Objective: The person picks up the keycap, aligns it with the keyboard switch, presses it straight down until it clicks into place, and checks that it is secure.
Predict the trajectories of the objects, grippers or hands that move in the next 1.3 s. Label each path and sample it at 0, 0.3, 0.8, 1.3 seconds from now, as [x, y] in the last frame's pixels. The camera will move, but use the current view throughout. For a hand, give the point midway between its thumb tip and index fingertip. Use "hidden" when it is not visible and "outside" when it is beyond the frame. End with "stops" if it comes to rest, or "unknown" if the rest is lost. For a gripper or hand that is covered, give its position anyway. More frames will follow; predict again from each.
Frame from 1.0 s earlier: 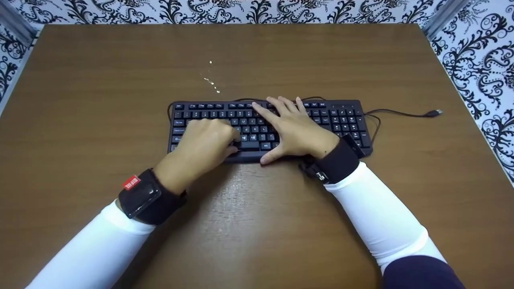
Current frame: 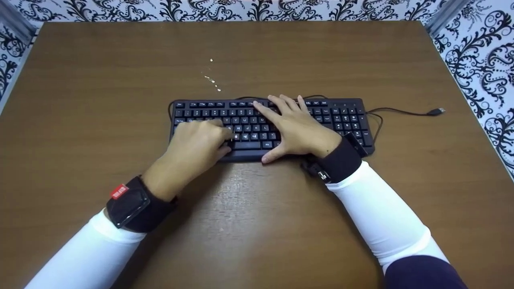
right hand: [259, 134] [256, 131] [247, 149] unknown

